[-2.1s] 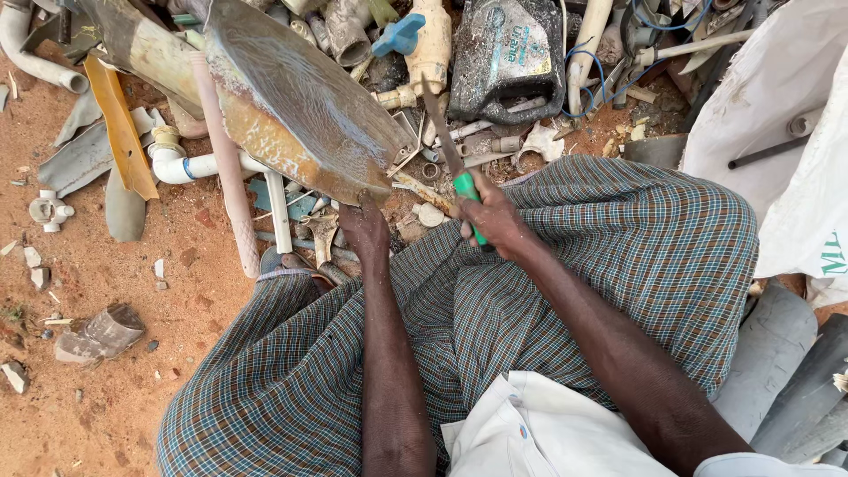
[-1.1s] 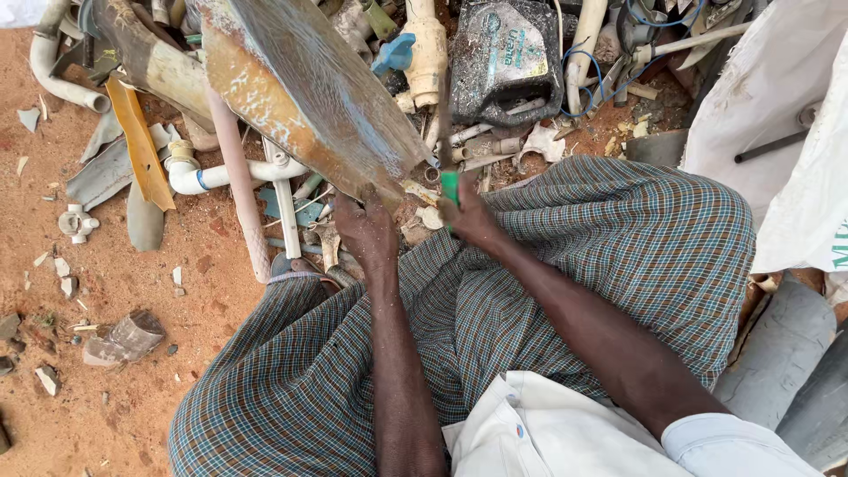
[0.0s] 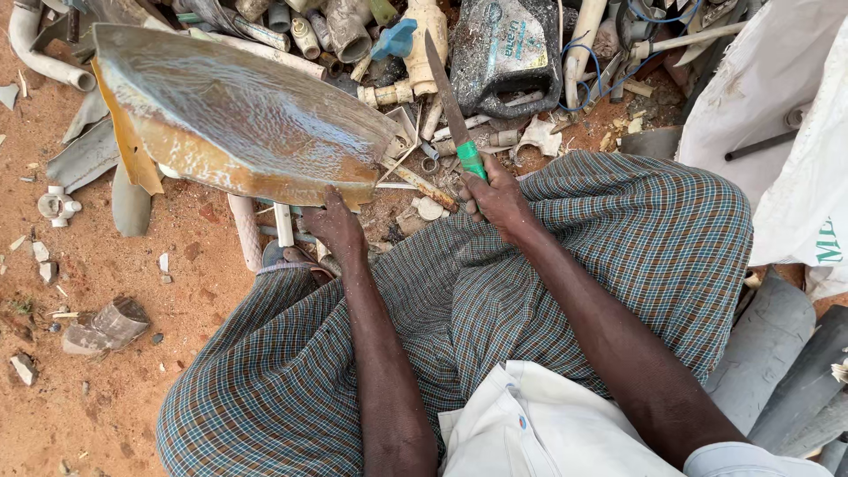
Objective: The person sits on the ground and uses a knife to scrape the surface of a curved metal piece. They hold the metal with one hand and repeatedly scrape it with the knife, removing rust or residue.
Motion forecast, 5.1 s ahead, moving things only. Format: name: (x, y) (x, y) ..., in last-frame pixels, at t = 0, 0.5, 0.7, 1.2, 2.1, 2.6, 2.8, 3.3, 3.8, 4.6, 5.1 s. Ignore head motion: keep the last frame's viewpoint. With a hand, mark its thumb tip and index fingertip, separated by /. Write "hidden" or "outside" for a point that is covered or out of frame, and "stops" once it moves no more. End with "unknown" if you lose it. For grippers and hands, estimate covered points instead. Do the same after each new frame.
curved rusty metal piece: (245, 117) (325, 113) (345, 105) (370, 111) (381, 194) (401, 194) (403, 208) (400, 208) (381, 169) (354, 171) (358, 163)
green-handled knife: (456, 122) (429, 122) (411, 100) (401, 105) (418, 130) (428, 104) (426, 125) (416, 137) (431, 119) (417, 189) (396, 184)
left hand: (333, 192)/(318, 190) (375, 202)/(367, 196) (391, 201)/(384, 190) (445, 201)/(426, 189) (401, 206)/(415, 200) (316, 230)/(386, 220) (322, 244)/(377, 236) (338, 269)/(365, 253) (387, 225)/(398, 214) (376, 218)/(382, 202) (378, 214)/(382, 199)
right hand: (467, 180)/(467, 168) (436, 188)/(437, 159) (420, 182)/(422, 149) (420, 194)/(434, 151) (449, 174)/(454, 133) (471, 161)/(474, 118) (471, 176)/(469, 134) (470, 185)/(465, 150) (459, 171)/(462, 138) (446, 228)/(444, 207) (431, 213)/(426, 197)

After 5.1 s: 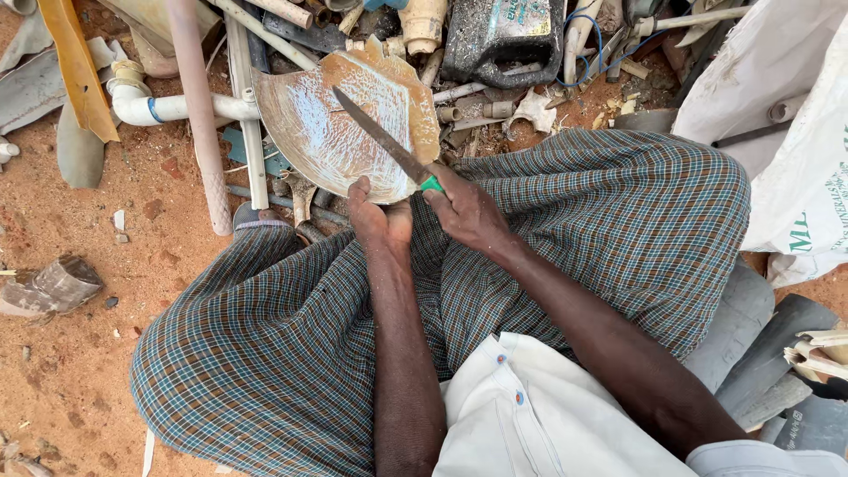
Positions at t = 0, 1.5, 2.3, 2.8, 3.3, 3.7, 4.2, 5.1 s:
green-handled knife: (395, 150) (413, 123) (428, 150) (467, 205) (473, 192) (477, 186) (470, 192) (448, 194)
left hand: (365, 181)/(369, 164) (364, 172)/(367, 161) (366, 173)/(368, 159) (361, 180)/(364, 168) (371, 181)/(372, 170) (375, 177)/(374, 167) (370, 179)/(367, 170) (340, 172)/(351, 160)
right hand: (430, 185)/(425, 167) (432, 178)/(431, 152) (464, 193)/(461, 169) (508, 248)/(501, 211) (514, 244)/(507, 206) (514, 239)/(509, 201) (504, 237)/(501, 202) (493, 238)/(487, 199)

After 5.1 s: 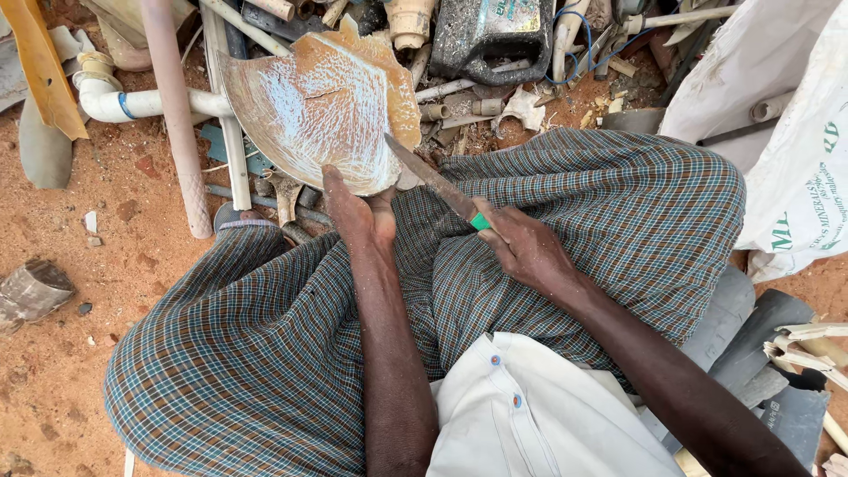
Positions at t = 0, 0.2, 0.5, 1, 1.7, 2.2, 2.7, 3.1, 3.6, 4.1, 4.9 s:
curved rusty metal piece: (325, 106) (322, 101) (323, 104) (323, 105) (318, 119) (321, 108) (315, 95) (318, 96) (325, 102) (326, 103) (342, 112)
green-handled knife: (441, 188) (435, 200) (430, 200) (428, 195) (423, 205) (433, 193) (430, 164) (430, 162) (423, 175) (428, 166) (444, 162)
left hand: (328, 165)/(339, 153) (321, 168)/(331, 155) (318, 165)/(330, 150) (325, 168)/(334, 155) (310, 162)/(316, 151) (327, 167)/(327, 150) (347, 171)/(349, 157) (352, 172)/(351, 156) (358, 172)/(357, 158) (377, 181)/(369, 166) (402, 188)/(387, 177)
right hand: (488, 233)/(481, 193) (485, 238)/(476, 198) (479, 239)/(471, 199) (482, 236)/(472, 199) (473, 233)/(465, 194) (472, 238)/(467, 199) (466, 227)/(466, 187) (464, 226)/(465, 186) (458, 226)/(457, 186) (455, 214)/(460, 171) (462, 202)/(471, 159)

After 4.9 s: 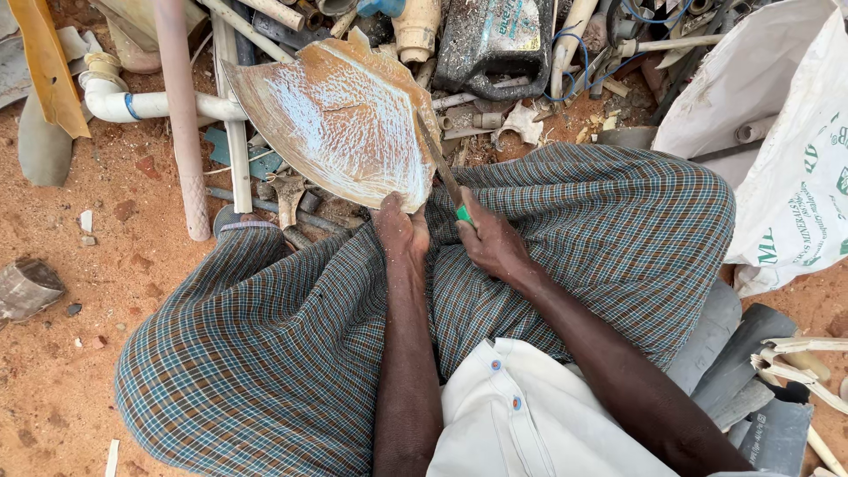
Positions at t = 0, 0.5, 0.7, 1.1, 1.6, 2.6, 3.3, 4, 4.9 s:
curved rusty metal piece: (342, 119) (345, 128) (342, 128) (344, 121) (348, 117) (332, 120) (316, 115) (316, 124) (337, 122)
green-handled knife: (443, 170) (448, 161) (443, 158) (447, 166) (449, 164) (447, 168) (436, 174) (435, 189) (429, 166)
right hand: (459, 210)/(468, 167) (467, 210)/(474, 175) (462, 201)/(469, 161) (464, 209)/(468, 173) (461, 213)/(470, 175) (459, 220)/(466, 180) (449, 230)/(456, 185) (451, 242)/(456, 198) (451, 227)/(455, 184)

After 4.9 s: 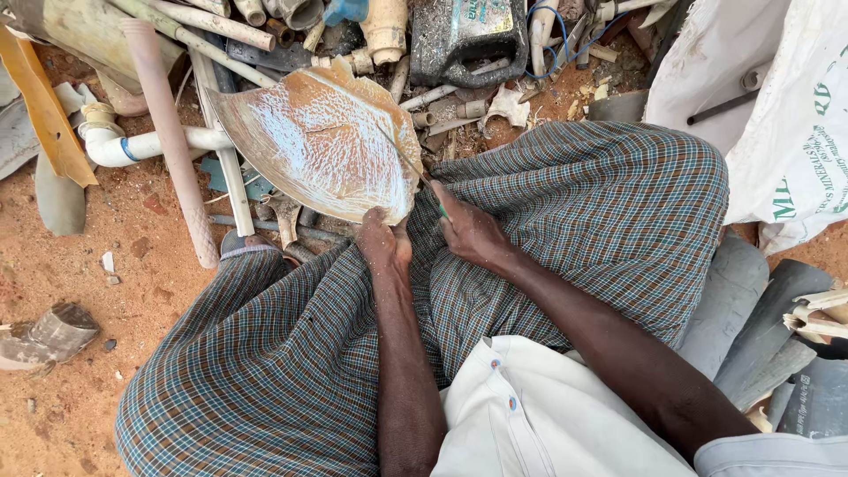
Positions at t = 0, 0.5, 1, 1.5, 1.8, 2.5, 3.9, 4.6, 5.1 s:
curved rusty metal piece: (322, 139) (315, 136) (316, 135) (317, 139) (309, 135) (362, 125) (381, 132) (333, 117) (339, 117)
green-handled knife: (415, 170) (419, 176) (415, 182) (417, 187) (408, 181) (458, 146) (478, 57) (377, 191) (376, 145)
left hand: (378, 207)/(371, 197) (369, 202)/(361, 188) (359, 207)/(348, 193) (353, 205)/(347, 190) (348, 204)/(345, 189) (414, 193)/(432, 180) (315, 169)/(316, 162) (298, 160)/(303, 155) (307, 159)/(315, 156)
right hand: (444, 227)/(443, 183) (444, 229)/(444, 183) (440, 237)/(435, 192) (443, 236)/(438, 194) (439, 238)/(434, 194) (443, 203)/(459, 152) (488, 121)/(483, 67) (425, 239)/(401, 195) (432, 187)/(410, 151)

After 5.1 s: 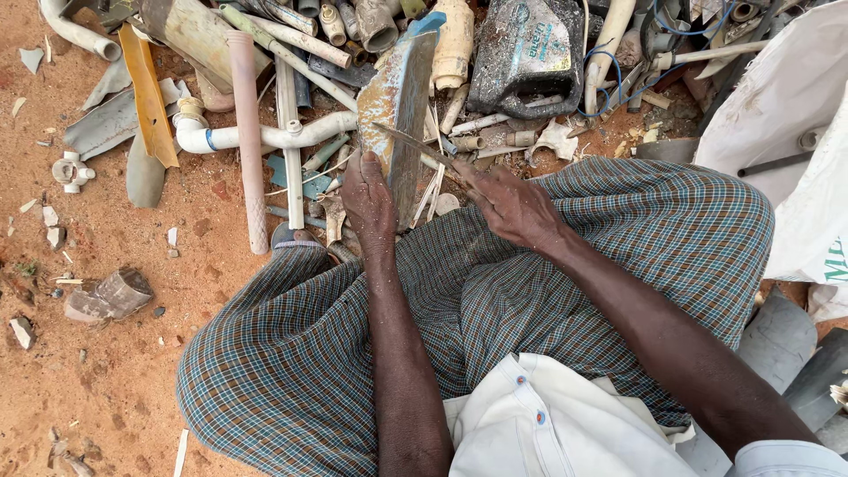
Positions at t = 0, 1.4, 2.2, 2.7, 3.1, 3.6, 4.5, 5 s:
green-handled knife: (427, 150) (443, 113) (441, 108) (446, 109) (460, 119) (466, 113) (454, 146) (433, 163)
left hand: (365, 155)/(371, 155) (381, 145)/(381, 149) (377, 156)/(375, 156) (380, 149)/(376, 147) (376, 159)/(373, 158) (383, 152)/(380, 146) stops
right hand: (473, 195)/(457, 159) (500, 145)/(483, 109) (495, 139)/(475, 106) (503, 144)/(481, 113) (491, 160)/(485, 126) (494, 152)/(488, 120) (488, 173)/(481, 169) (483, 194)/(467, 168)

